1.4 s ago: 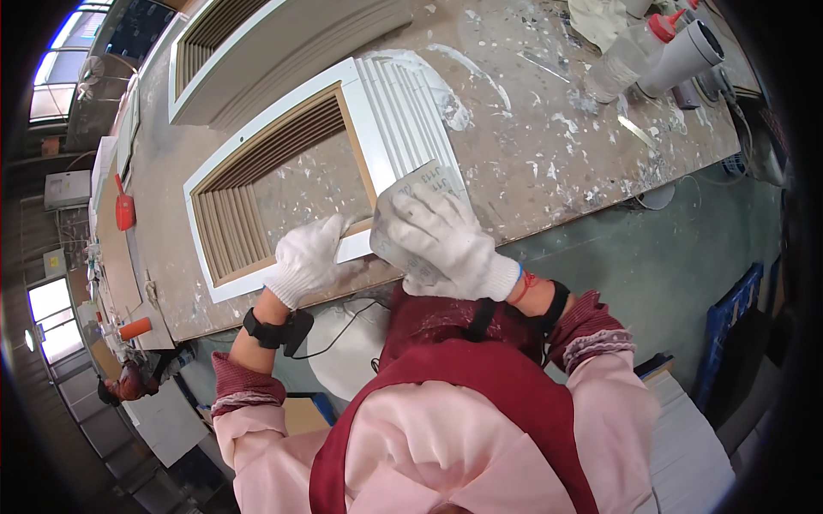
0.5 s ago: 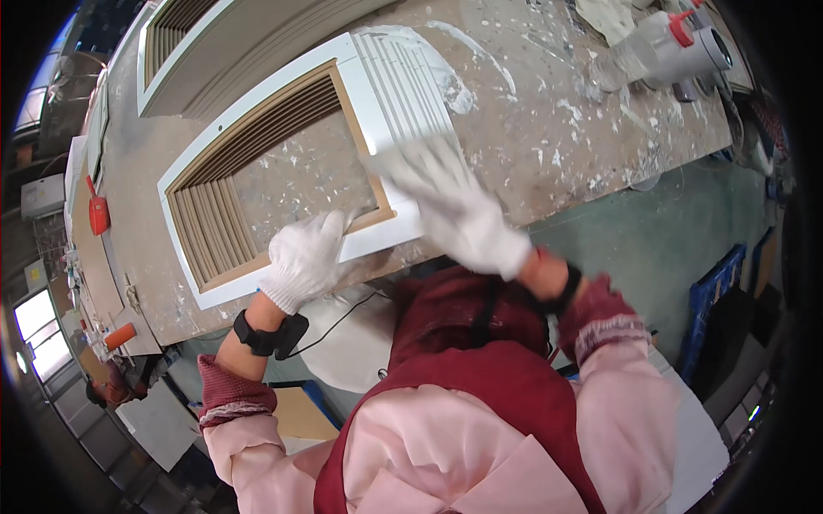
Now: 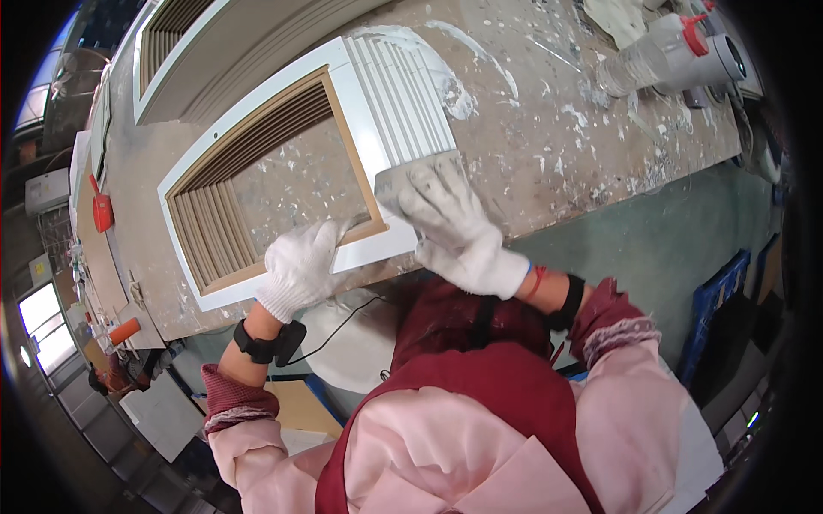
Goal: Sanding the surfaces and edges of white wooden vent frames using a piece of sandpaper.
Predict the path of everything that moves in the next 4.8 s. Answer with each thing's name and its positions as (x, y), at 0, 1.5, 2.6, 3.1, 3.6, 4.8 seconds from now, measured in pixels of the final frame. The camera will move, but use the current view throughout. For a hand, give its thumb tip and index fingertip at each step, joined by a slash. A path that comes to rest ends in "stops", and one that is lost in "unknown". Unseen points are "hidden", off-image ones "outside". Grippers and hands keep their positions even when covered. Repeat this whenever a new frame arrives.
stack of white wooden vent frames: (296, 173) (299, 171) (317, 167) (315, 160) stops
sheet of sandpaper: (418, 186) (400, 179) (391, 59) (446, 184) (458, 194) (424, 158)
left hand: (358, 267)/(346, 222) (351, 268)/(338, 221) (351, 269)/(338, 221) (342, 261)/(322, 215) stops
right hand: (410, 221)/(383, 168) (388, 219)/(365, 169) (402, 103)/(396, 71) (451, 220)/(438, 189) (431, 220)/(431, 166) (408, 210)/(416, 149)

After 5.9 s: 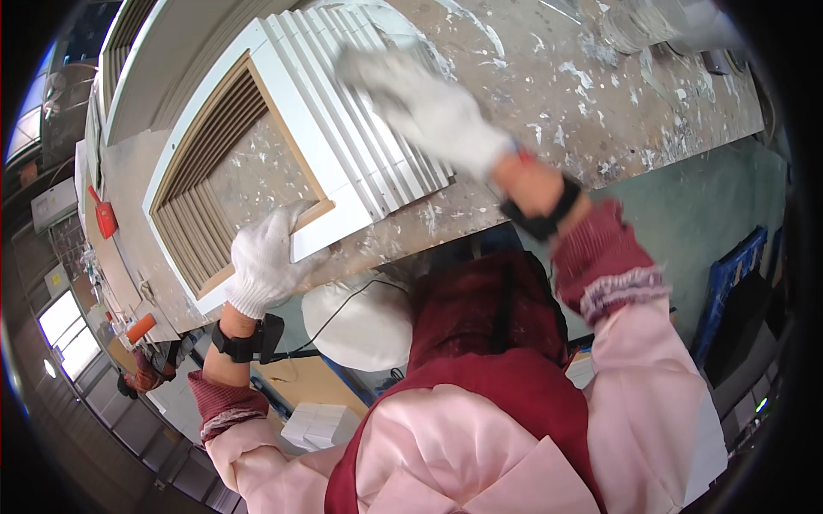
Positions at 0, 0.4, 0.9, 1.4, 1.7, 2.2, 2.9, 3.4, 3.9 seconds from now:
stack of white wooden vent frames: (276, 154) (270, 154) (272, 152) (268, 151) (274, 160) (260, 162) (261, 146) (271, 158) (274, 156)
sheet of sandpaper: (379, 77) (417, 138) (383, 97) (365, 117) (286, 24) (311, 109) (332, 156) (512, 114) (458, 144)
left hand: (324, 254)/(300, 205) (326, 251)/(302, 205) (324, 253)/(300, 205) (325, 255)/(304, 205) (323, 254)/(301, 209) (325, 249)/(295, 212) (327, 237)/(292, 200) (317, 238)/(285, 198) (320, 245)/(288, 207)
right hand: (374, 106)/(353, 69) (401, 161)/(373, 111) (359, 125)/(341, 75) (366, 158)/(336, 112) (295, 78)/(278, 40) (315, 177)/(291, 129) (321, 241)/(301, 190) (516, 123)/(494, 103) (458, 182)/(445, 154)

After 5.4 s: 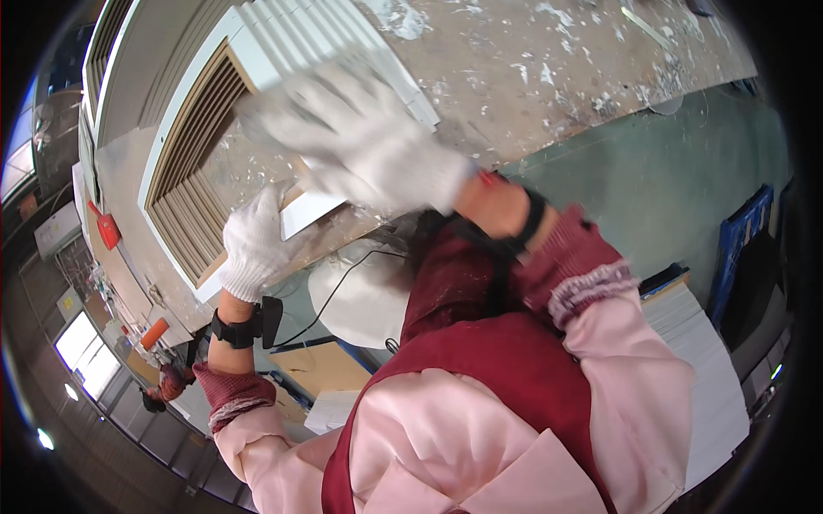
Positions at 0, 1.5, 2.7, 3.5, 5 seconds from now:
stack of white wooden vent frames: (251, 135) (252, 141) (246, 149) (222, 161) (268, 138)
sheet of sandpaper: (309, 109) (387, 92) (238, 28) outside outside
left hand: (316, 231)/(284, 190) (325, 225)/(293, 185) (328, 226)/(300, 187) (268, 240)/(214, 200) (216, 228)/(218, 210)
right hand: (308, 194)/(278, 134) (372, 135)/(345, 73) (260, 68)/(230, 39) (331, 122)/(318, 50) unknown

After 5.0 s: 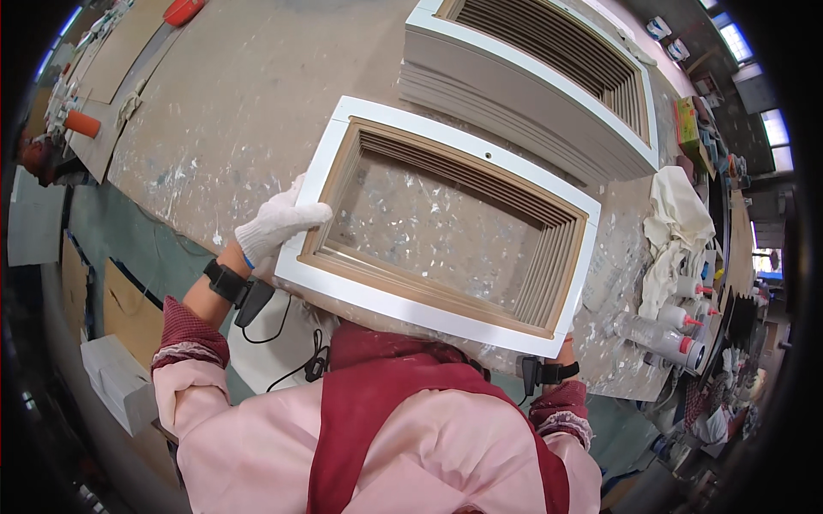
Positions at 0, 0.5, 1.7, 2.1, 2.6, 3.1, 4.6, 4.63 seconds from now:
stack of white wooden vent frames: (440, 225) (440, 262) (417, 310) (418, 308) (453, 332) (497, 255) (556, 193) (554, 191)
left hand: (322, 206)/(316, 181) (317, 249)/(308, 214) (248, 333)/(260, 311) (244, 323)/(258, 302) (204, 282)/(223, 283) (250, 94)/(285, 142) (408, 178)/(475, 50) (406, 181)/(473, 51)

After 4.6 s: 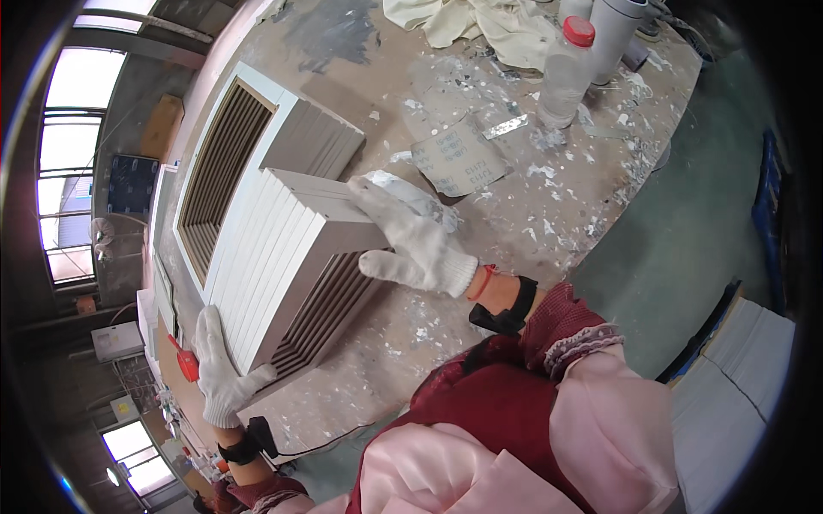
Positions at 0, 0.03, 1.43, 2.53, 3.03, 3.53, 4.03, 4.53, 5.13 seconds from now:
stack of white wooden vent frames: (296, 270) (296, 270) (289, 265) (277, 259) (280, 258) (280, 261) stops
sheet of sandpaper: (459, 157) (459, 157) (459, 157) (360, 213) (362, 214) (342, 212) (279, 176) (272, 168) (288, 184)
left hand: (273, 370)/(207, 308) (274, 371)/(208, 309) (262, 347)/(197, 293) (264, 335)/(192, 272) stops
right hand: (354, 262)/(348, 185) (354, 272)/(351, 187) (379, 220)/(397, 147) (332, 235)/(332, 186) (342, 222)/(337, 185) (322, 240)/(327, 201) (269, 208)/(261, 169) (281, 199)/(276, 163) (304, 224)/(295, 185)

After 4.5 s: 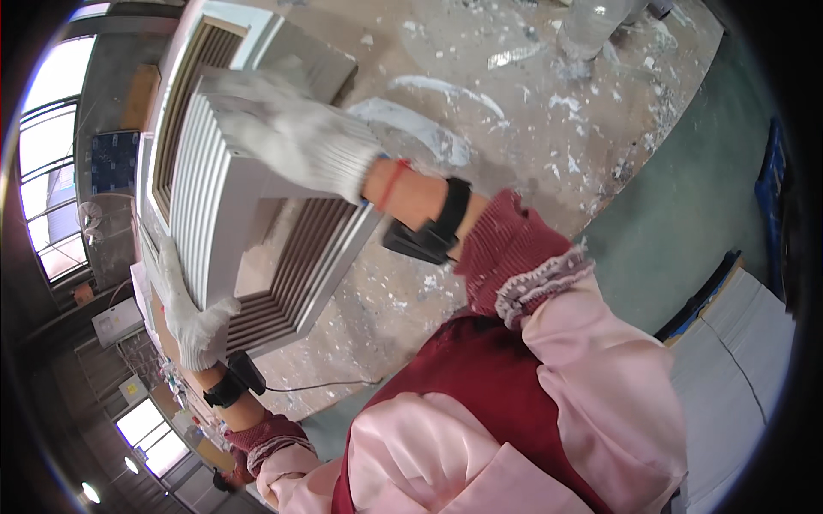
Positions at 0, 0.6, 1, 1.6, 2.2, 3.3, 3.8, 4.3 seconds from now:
stack of white wooden vent frames: (257, 216) (255, 214) (254, 214) (261, 212) (262, 215) (258, 200) (259, 196) (247, 205)
sheet of sandpaper: (244, 100) (264, 114) (266, 128) (354, 143) (369, 144) (440, 79) stops
right hand: (258, 137)/(251, 97) (286, 162)/(274, 119) (287, 204)/(279, 145) (334, 186)/(335, 144) (378, 177)/(385, 149) (287, 209)/(298, 93) (351, 214)/(371, 144) (231, 231)/(214, 125)

